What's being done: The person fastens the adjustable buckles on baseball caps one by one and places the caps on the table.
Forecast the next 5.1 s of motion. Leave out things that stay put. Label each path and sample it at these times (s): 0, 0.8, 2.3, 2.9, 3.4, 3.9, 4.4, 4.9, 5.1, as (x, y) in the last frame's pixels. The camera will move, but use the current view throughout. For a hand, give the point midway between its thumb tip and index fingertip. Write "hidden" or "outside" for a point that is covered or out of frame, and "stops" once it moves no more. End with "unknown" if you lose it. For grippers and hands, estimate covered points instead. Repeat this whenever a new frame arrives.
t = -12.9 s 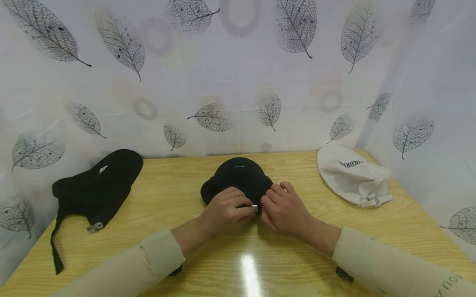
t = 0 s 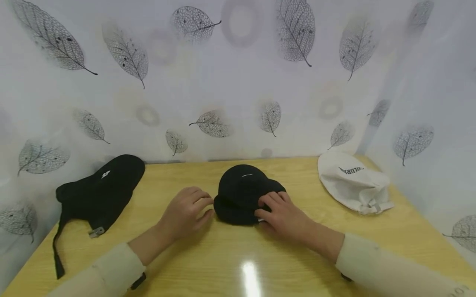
dark navy baseball cap: (248, 195) (252, 196) (301, 187) (309, 183) (320, 181) stops
black baseball cap with white R: (99, 193) (99, 193) (99, 193) (99, 192) (101, 192) (106, 193) (115, 191) (129, 191) (137, 191)
left hand: (211, 210) (173, 205) (111, 195) (91, 194) (94, 199) (97, 200) (112, 200) (131, 199) (140, 202)
right hand: (257, 224) (264, 220) (313, 211) (323, 204) (334, 199) (334, 201) (327, 204) (319, 207) (313, 210)

